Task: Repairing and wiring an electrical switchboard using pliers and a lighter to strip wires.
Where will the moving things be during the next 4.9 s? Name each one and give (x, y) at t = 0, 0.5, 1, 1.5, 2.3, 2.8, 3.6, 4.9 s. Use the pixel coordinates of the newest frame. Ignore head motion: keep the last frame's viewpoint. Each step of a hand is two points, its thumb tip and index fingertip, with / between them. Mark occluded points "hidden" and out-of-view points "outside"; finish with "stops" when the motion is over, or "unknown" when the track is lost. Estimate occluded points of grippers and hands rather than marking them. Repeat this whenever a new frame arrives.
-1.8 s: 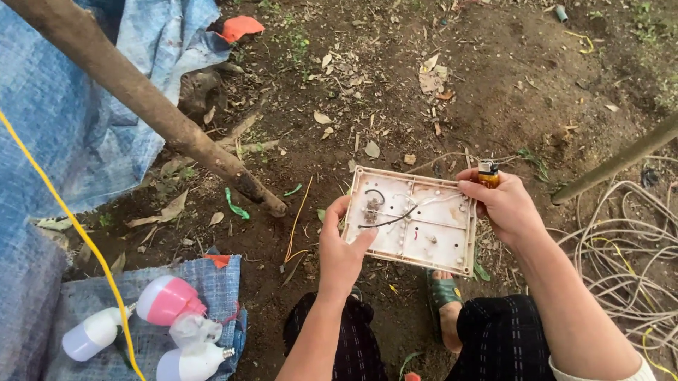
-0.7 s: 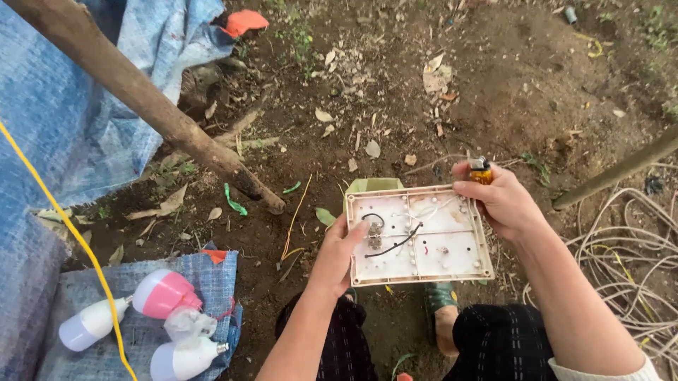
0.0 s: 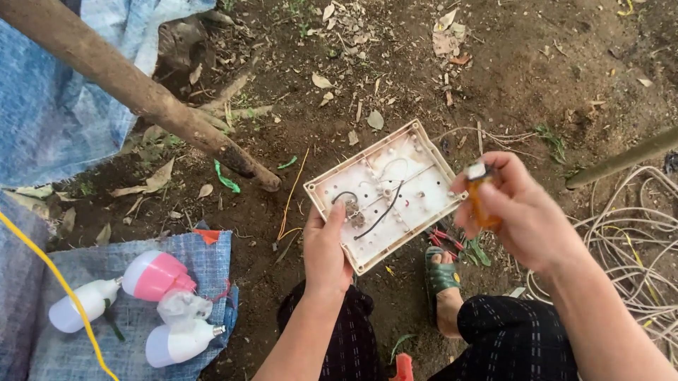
white plastic switchboard: (386, 196) (384, 191) (399, 198) (413, 199) (427, 222) (392, 197) (389, 195) (394, 199)
orange lighter: (482, 197) (515, 172) (433, 251) (453, 224) (470, 159) (463, 191) (424, 203) (425, 203)
left hand: (341, 205)/(337, 189) (331, 203)/(331, 194) (357, 209)/(354, 193) (364, 206)/(365, 192) (373, 210)/(372, 205) (355, 207)/(352, 193) (350, 204)/(348, 189) (357, 204)/(350, 188)
right hand: (479, 189)/(470, 177) (497, 170)/(482, 175) (406, 270)/(403, 197) (432, 245)/(416, 199) (467, 157)/(455, 141) (476, 185)/(457, 193) (423, 202)/(435, 199) (422, 202)/(430, 185)

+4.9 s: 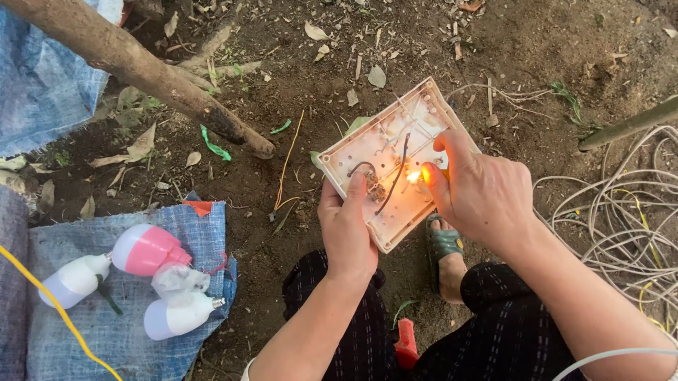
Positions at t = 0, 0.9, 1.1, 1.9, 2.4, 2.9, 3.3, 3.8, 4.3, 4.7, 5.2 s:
white plastic switchboard: (403, 165) (401, 165) (400, 161) (388, 156) (402, 155) (405, 154) (406, 149) (436, 141) (449, 174) (450, 178) (452, 180)
orange lighter: (435, 169) (436, 173) (437, 167) (489, 194) (474, 182) (474, 182) (474, 182) hidden hidden hidden hidden
red-handled pliers: (450, 211) (450, 211) (450, 211) (450, 211) (450, 211) (454, 225) (446, 216) (585, 147) (511, 206) (492, 216) (494, 216)
left hand: (361, 172)/(353, 154) (362, 171)/(354, 154) (361, 168)/(353, 151) (352, 151)/(346, 146) (373, 149)/(367, 148) (373, 148)/(368, 148) (374, 143)/(368, 143) (399, 134)/(394, 128) (412, 170)/(405, 153) (413, 178)/(406, 161) (415, 178)/(411, 162)
right hand: (434, 168)/(444, 148) (435, 165)/(444, 148) (438, 161)/(447, 143) (462, 213)/(469, 208) (442, 227)/(454, 226) (452, 224)/(459, 232) (441, 229)/(453, 231) (565, 216)/(569, 200) (520, 252)/(518, 228) (512, 255)/(502, 234) (509, 254)/(500, 239)

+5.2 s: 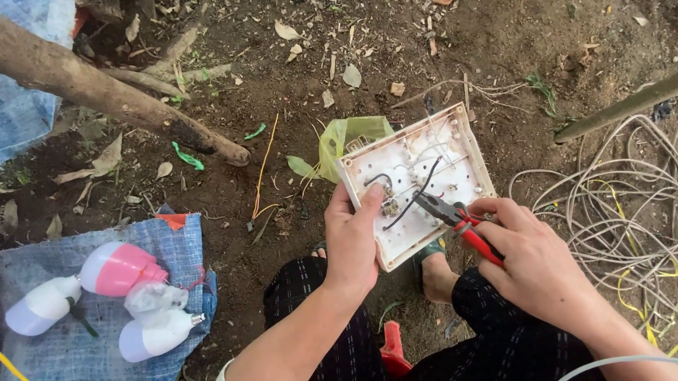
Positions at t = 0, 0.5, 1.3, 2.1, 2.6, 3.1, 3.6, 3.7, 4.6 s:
right hand: (480, 259)/(471, 243) (480, 259)/(474, 254) (475, 248)/(476, 243) (480, 254)/(478, 252) (478, 262)/(470, 263) (481, 269)/(469, 268) (475, 246)/(474, 243) (469, 235)/(482, 229) (487, 267)/(455, 254)

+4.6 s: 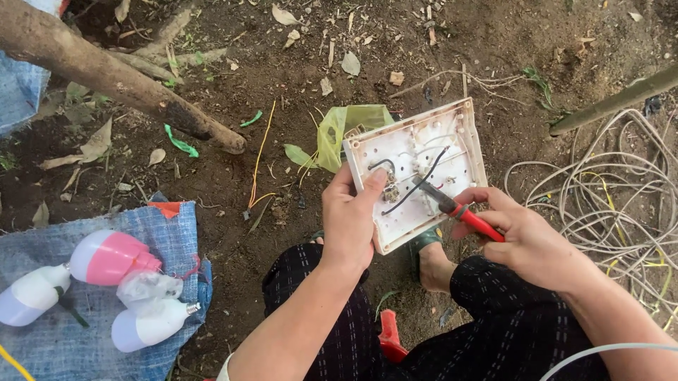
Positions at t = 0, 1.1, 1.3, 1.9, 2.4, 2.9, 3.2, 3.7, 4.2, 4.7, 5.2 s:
white plastic switchboard: (415, 175) (413, 166) (395, 170) (394, 166) (399, 166) (385, 165) (371, 186) (360, 197) (372, 194) (367, 181) (376, 192)
red-handled pliers: (459, 211) (471, 202) (589, 162) (462, 204) (451, 207) (418, 193) (394, 209) (394, 210) (389, 200) stops
left hand: (384, 172)/(380, 157) (373, 167)/(371, 156) (356, 171)/(353, 156) (359, 173)/(353, 153) (367, 174)/(360, 155) (357, 157)/(350, 148) (348, 175)/(346, 172) (349, 196)/(341, 184) (359, 204)/(357, 207) (360, 188)/(354, 201) (364, 204)/(360, 212)
right hand: (488, 253)/(457, 240) (501, 237)/(472, 218) (560, 211)/(542, 184) (490, 240)/(474, 218) (478, 244)/(452, 221) (443, 224)/(427, 212) (417, 233)/(402, 224) (416, 217)/(408, 216) (406, 204)/(407, 203) (404, 199)/(402, 194) (405, 205)/(404, 199)

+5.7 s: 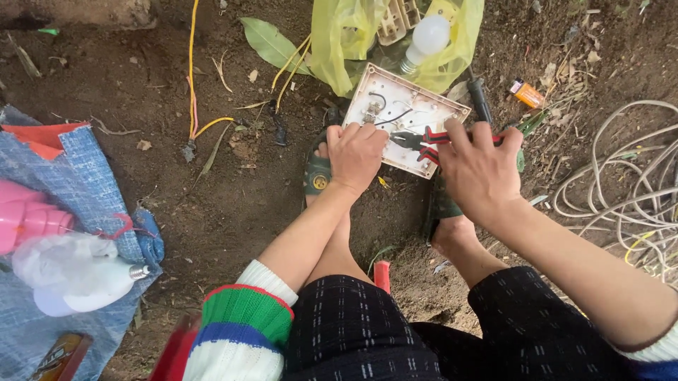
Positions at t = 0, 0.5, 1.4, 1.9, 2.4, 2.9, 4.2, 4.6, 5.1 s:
red-handled pliers: (425, 143) (423, 144) (424, 147) (423, 146) (424, 145) (427, 156) (444, 158) (433, 127) (432, 128)
left hand: (382, 136)/(375, 148) (384, 134)/(377, 147) (389, 134)/(375, 148) (388, 134)/(375, 147) (387, 135)/(375, 148) (383, 135)/(382, 144) (383, 137)/(383, 145) (389, 141)/(384, 138) (366, 142)/(372, 147)
right hand: (454, 170)/(452, 161) (433, 151)/(450, 147) (449, 167)/(454, 163) (452, 164)/(455, 168) (449, 164)/(456, 167) (445, 187)/(438, 170) (459, 190)/(449, 172) (437, 164)/(435, 141) (510, 100)/(526, 79)

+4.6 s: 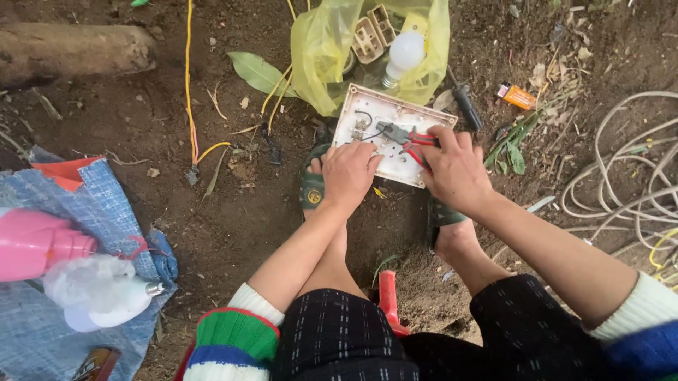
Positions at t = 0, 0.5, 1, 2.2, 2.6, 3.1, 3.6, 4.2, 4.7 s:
orange lighter: (517, 96) (506, 95) (436, 179) (402, 172) (401, 173) (400, 175) (400, 174) (439, 141) (479, 109)
left hand: (379, 154)/(374, 151) (356, 157)/(363, 161) (365, 157)/(369, 155) (353, 154)/(348, 130) (352, 155)/(346, 130) (350, 154)/(345, 130) (348, 153)/(343, 131) (360, 157)/(364, 159) (373, 161)/(371, 157)
right hand: (428, 173)/(425, 151) (500, 105)/(515, 83) (440, 157)/(432, 150) (400, 159)/(393, 178) (403, 158)/(392, 178) (400, 158)/(391, 177) (402, 157)/(391, 177) (488, 93)/(481, 123) (385, 159)/(385, 159)

